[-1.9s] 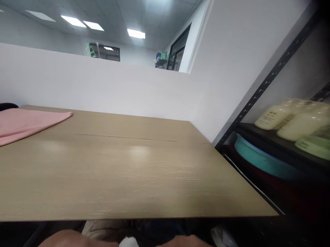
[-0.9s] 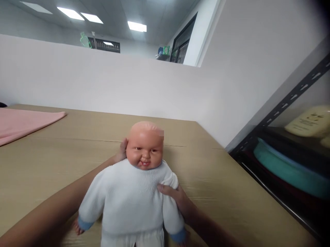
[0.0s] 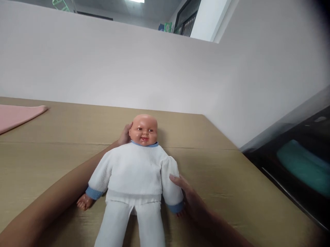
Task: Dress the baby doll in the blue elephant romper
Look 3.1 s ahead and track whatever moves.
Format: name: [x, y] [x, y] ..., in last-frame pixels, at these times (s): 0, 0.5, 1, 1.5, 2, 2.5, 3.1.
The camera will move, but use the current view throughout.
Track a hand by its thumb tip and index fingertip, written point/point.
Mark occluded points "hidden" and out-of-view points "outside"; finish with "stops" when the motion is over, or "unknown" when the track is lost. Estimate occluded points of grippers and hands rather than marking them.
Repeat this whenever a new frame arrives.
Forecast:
baby doll in white top: [136, 187] [136, 178] stops
right hand: [168, 173]/[160, 172] [167, 180]/[171, 167] stops

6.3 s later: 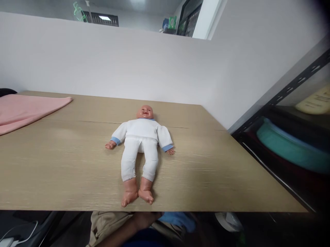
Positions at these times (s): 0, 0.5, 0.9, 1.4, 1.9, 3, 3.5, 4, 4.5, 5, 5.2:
blue elephant romper: [178, 221] [176, 225] [181, 236] [172, 229] [151, 175] [138, 169] [139, 165] [143, 168] [140, 170] [139, 168] [140, 177]
left hand: [166, 212]/[166, 206] [166, 232]/[162, 218] outside [153, 208]/[160, 168] [146, 143]/[141, 141] [134, 154]/[136, 149] [130, 149]/[137, 151] [129, 141]/[134, 148] [113, 167]/[133, 151] [131, 161]/[128, 149] [126, 169]/[124, 159]

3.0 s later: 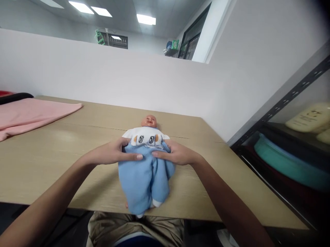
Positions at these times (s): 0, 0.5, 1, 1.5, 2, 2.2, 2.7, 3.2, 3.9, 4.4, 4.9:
blue elephant romper: [145, 170] [147, 167] [149, 170] [147, 172] [144, 172] [144, 181] [147, 176] [144, 163] [142, 182] [143, 173] [147, 172]
left hand: [142, 157]/[143, 154] [140, 152]/[143, 155] [139, 145]/[140, 153] [125, 167]/[139, 155] [138, 164]/[134, 153] [132, 171]/[130, 163] [137, 165]/[134, 162] [135, 155]/[130, 152] [130, 174]/[130, 173] [130, 164]/[131, 158] unknown
right hand: [150, 153]/[150, 153] [153, 160]/[144, 155] [156, 179]/[142, 163] [150, 164]/[140, 156] [146, 162]/[144, 155] [143, 171]/[137, 163] [147, 166]/[151, 167] [145, 154]/[153, 157] [141, 174]/[139, 170] [143, 167]/[140, 163] unknown

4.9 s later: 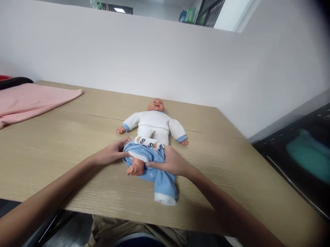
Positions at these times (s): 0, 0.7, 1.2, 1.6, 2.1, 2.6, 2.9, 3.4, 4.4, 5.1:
blue elephant romper: [153, 174] [160, 174] [161, 172] [160, 172] [160, 172] [159, 167] [162, 164] [160, 159] stops

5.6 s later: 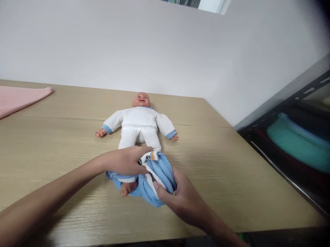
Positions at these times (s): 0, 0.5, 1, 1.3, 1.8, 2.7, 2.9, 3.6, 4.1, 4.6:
blue elephant romper: [152, 178] [153, 181] [151, 177] [147, 173] [144, 163] [141, 154] [139, 149] [138, 138] [139, 140] [139, 143]
right hand: [153, 183]/[154, 180] [165, 186]/[164, 170] [162, 176]/[162, 167] [159, 174]/[166, 159] [162, 160]/[160, 157] [155, 134]/[156, 136] [153, 127]/[154, 130] [149, 120]/[151, 123] [155, 125]/[153, 128] [152, 127]/[156, 130]

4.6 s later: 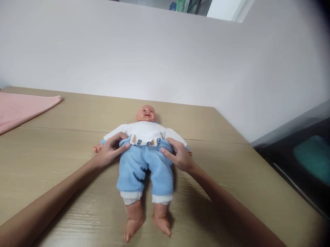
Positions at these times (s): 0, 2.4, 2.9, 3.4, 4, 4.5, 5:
baby doll in white top: [145, 152] [145, 154] [145, 156] [145, 159] [144, 159] [145, 159] [147, 162]
blue elephant romper: [145, 165] [145, 161] [145, 165] [144, 169] stops
right hand: [160, 148]/[165, 150] [166, 141]/[158, 142] unknown

